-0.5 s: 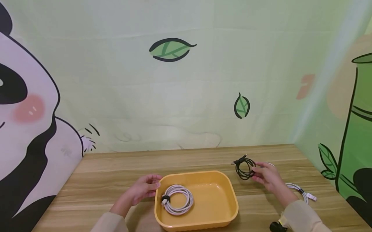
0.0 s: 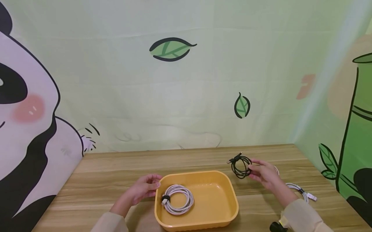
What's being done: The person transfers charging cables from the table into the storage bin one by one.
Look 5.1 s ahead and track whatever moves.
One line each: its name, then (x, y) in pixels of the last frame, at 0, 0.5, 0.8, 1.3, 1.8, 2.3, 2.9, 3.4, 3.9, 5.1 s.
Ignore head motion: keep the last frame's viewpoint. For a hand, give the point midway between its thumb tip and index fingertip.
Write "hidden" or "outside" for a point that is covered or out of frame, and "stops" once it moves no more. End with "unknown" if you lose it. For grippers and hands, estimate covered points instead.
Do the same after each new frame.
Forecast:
coiled black cable: (241, 166) (236, 166) (235, 165) (233, 167) (229, 169) (224, 170) (220, 174) (216, 177) (212, 179) (205, 186)
right hand: (241, 159) (238, 158) (236, 158) (233, 159) (230, 160) (225, 162) (220, 164) (216, 167) (212, 168) (205, 172)

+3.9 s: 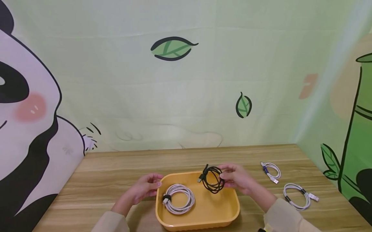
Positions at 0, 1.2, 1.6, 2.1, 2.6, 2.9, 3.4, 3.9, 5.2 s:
coiled black cable: (213, 179) (206, 185) (206, 186) (206, 188) (206, 189) (204, 190) stops
right hand: (213, 168) (206, 172) (205, 172) (204, 174) (204, 175) (204, 176) (204, 178) (204, 179) (207, 174)

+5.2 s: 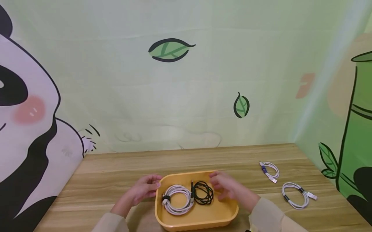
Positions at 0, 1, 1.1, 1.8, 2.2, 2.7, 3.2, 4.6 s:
right hand: (206, 174) (212, 166) (213, 165) (221, 161) (227, 159) (234, 155) (240, 155) (253, 157)

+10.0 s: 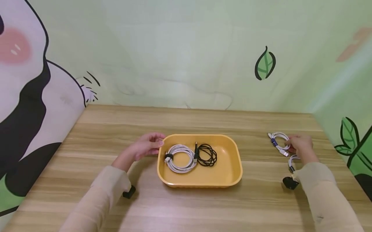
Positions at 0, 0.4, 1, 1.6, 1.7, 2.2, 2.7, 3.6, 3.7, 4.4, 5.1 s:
white cable with blue tie: (279, 142) (279, 143) (278, 142) (277, 139) (276, 138) (272, 136) (267, 135) (257, 134) (256, 134) (244, 139) (236, 144)
right hand: (274, 139) (275, 139) (274, 137) (273, 134) (273, 133) (268, 131) (263, 129) (254, 128) (253, 128) (243, 131) (236, 135)

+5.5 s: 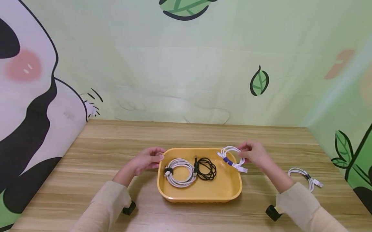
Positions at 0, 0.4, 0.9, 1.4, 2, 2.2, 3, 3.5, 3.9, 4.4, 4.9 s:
white cable with blue tie: (232, 158) (229, 159) (227, 160) (225, 161) (224, 162) (224, 162) (224, 163) (222, 164) stops
right hand: (232, 149) (229, 150) (227, 151) (224, 152) (225, 153) (224, 153) (223, 153) (221, 153) (220, 154) (219, 158) (213, 161)

